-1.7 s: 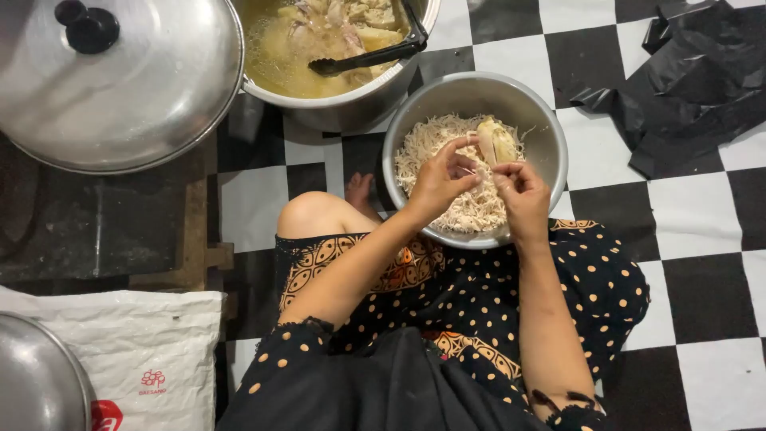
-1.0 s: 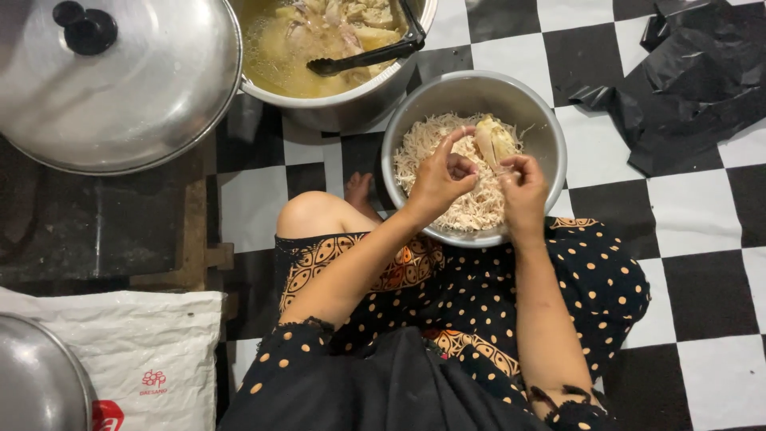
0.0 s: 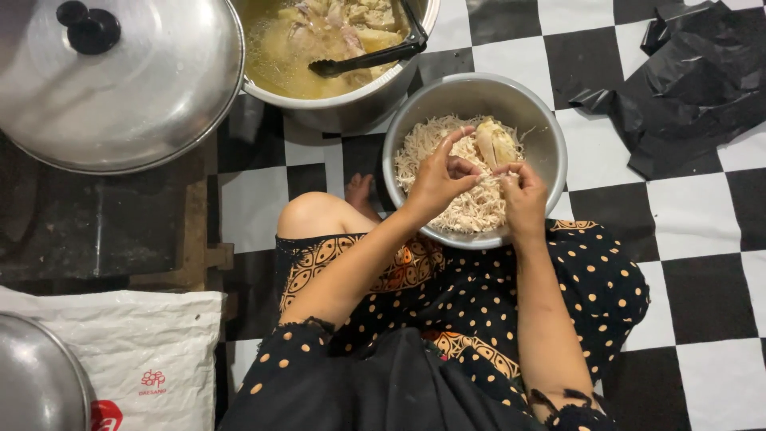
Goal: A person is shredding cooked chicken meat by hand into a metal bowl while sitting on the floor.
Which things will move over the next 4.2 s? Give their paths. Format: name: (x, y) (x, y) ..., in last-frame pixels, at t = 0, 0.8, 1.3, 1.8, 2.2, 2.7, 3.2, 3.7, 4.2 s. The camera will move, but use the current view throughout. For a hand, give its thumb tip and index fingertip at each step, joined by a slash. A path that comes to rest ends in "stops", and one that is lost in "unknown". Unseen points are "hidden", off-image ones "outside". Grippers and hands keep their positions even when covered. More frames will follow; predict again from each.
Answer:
small strip of cooked chicken: (488, 175) (486, 180) (493, 180) (475, 162) (490, 176) (489, 178) (490, 175) (487, 173) (506, 172)
left hand: (476, 181)/(470, 126) (475, 184)/(473, 132) (489, 201)/(488, 178) (481, 177)/(471, 144) (486, 184)/(478, 144) (482, 183)/(477, 136) (479, 181)/(474, 133) (482, 176)/(471, 133) (462, 170)/(464, 131)
right hand: (502, 183)/(497, 173) (483, 188)/(482, 175) (498, 171)/(504, 168) (496, 177)/(498, 175) (494, 179)/(499, 156) (488, 182)/(496, 167) (496, 179)/(500, 167) (488, 182)/(497, 168) (506, 175)/(514, 156)

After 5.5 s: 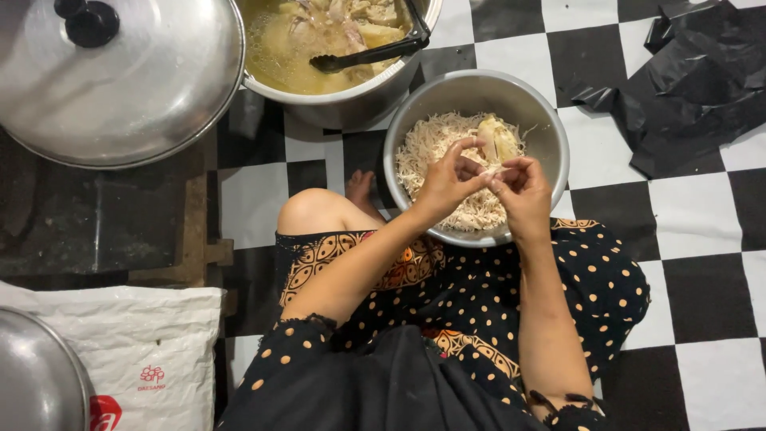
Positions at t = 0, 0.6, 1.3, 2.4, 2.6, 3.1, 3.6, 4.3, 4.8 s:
left hand: (489, 182)/(482, 142) (479, 175)/(477, 145) (487, 181)/(477, 140) (483, 177)/(471, 126) (484, 181)/(475, 131) (484, 179)/(474, 130) (480, 176)/(472, 129) (482, 182)/(482, 134) (472, 180)/(487, 162)
right hand: (487, 182)/(505, 164) (490, 182)/(495, 180) (488, 181)/(496, 170) (491, 183)/(496, 175) (501, 179)/(506, 168) (508, 180)/(510, 166) (501, 174)/(504, 168) (489, 181)/(502, 166) (500, 183)/(502, 176)

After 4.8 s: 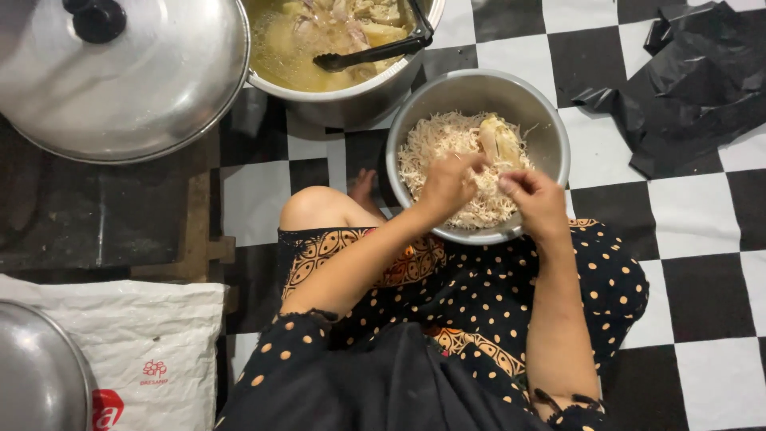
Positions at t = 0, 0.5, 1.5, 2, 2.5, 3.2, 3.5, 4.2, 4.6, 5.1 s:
large chunk of cooked chicken: (499, 140) (489, 142) (466, 148) (476, 131) stops
thick strip of cooked chicken: hidden hidden (507, 154) (516, 149) (470, 161) (489, 175) (488, 170) (482, 164) (480, 165) (475, 159)
left hand: (472, 181)/(487, 163) (454, 169)/(466, 160) (459, 151)/(451, 121) (481, 162)/(486, 139) (472, 168)/(464, 144) (473, 178)/(471, 149) (480, 177)/(487, 159) (476, 176)/(481, 161) (481, 181)/(476, 152) (475, 180)/(470, 145)
right hand: (500, 184)/(502, 177) (492, 162)/(505, 134) (497, 172)/(519, 141) (511, 166)/(535, 132) (474, 184)/(477, 159) (487, 178)/(500, 161) (499, 168)/(511, 157) (486, 175)/(490, 159) (490, 174)/(500, 161) (487, 172)/(504, 152)

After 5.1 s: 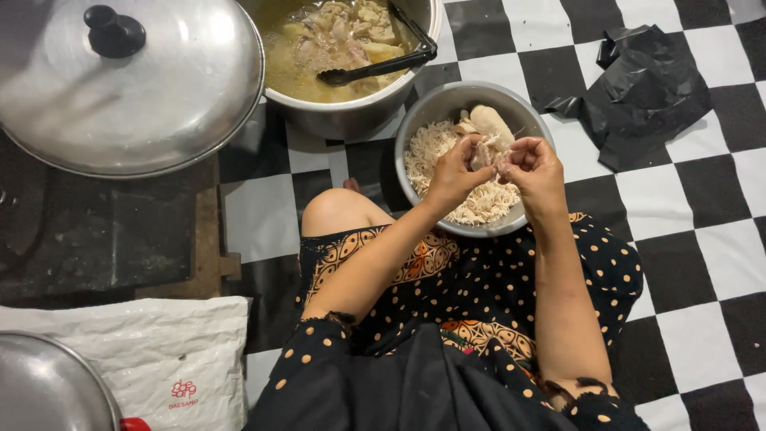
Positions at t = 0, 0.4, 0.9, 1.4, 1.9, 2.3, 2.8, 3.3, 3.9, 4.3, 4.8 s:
thick strip of cooked chicken: (490, 154) (489, 154) (486, 156) (486, 158) (484, 162) (484, 161) (472, 164) (486, 165) (485, 165) (476, 152) (477, 158)
left hand: (493, 173)/(484, 141) (495, 165)/(483, 130) (492, 166)/(479, 123) (490, 165)/(477, 123) (492, 169)/(480, 123) (494, 170)/(482, 123) (479, 162)/(469, 132) (490, 173)/(486, 141) (491, 178)/(485, 139) (481, 167)/(477, 132) (485, 171)/(481, 135)
right hand: (501, 165)/(515, 146) (503, 165)/(523, 145) (503, 168)/(505, 159) (495, 172)/(500, 162) (494, 174)/(503, 163) (492, 169)/(503, 159) (500, 172)/(503, 169) (490, 175)/(497, 160) (491, 176)/(505, 159) (519, 168)/(520, 156) (493, 174)/(499, 164)

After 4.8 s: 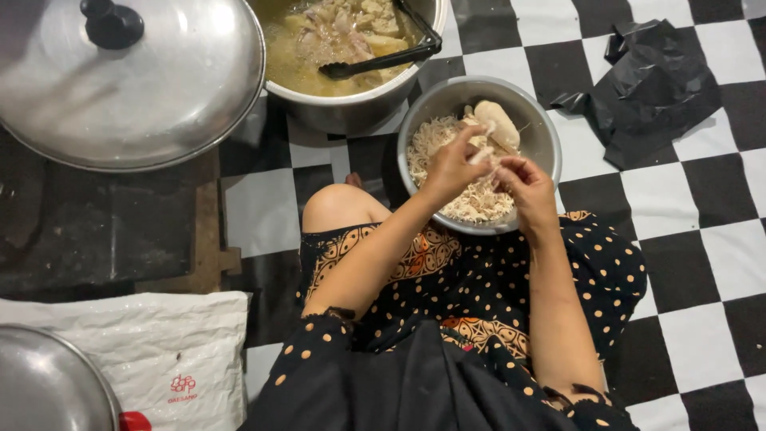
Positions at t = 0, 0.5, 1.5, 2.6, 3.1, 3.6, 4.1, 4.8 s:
thick strip of cooked chicken: (481, 154) (484, 159) (476, 148) (495, 164) (498, 162) (499, 161) stops
left hand: (489, 168)/(486, 131) (494, 174)/(487, 137) (487, 158)/(477, 130) (487, 167)/(485, 132) (490, 168)/(492, 134) (491, 165)/(485, 118) (495, 166)/(490, 115) (500, 166)/(494, 134)
right hand: (497, 171)/(503, 161) (515, 164)/(516, 161) (516, 178)/(518, 166) (512, 172)/(515, 162) (505, 170)/(510, 148) (494, 167)/(507, 152) (505, 168)/(510, 155) (517, 175)/(520, 145)

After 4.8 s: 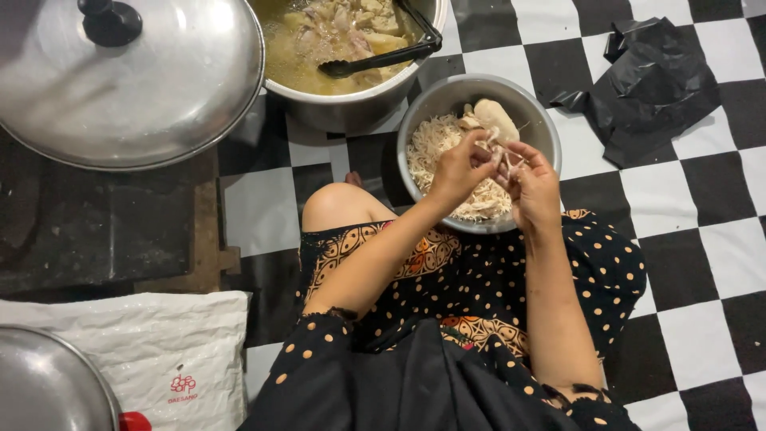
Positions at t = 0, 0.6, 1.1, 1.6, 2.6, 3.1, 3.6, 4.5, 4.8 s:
left hand: (496, 166)/(491, 134) (496, 163)/(487, 126) (492, 171)/(487, 126) (501, 175)/(489, 123) (494, 170)/(492, 127) (490, 167)/(482, 118) (492, 168)/(482, 117) (492, 167)/(487, 123) (495, 169)/(491, 122)
right hand: (513, 175)/(516, 145) (512, 165)/(521, 144) (499, 173)/(519, 148) (501, 172)/(529, 150) (504, 173)/(508, 164) (508, 171)/(505, 163) (508, 172)/(509, 163) (511, 174)/(508, 167) (505, 168)/(510, 156)

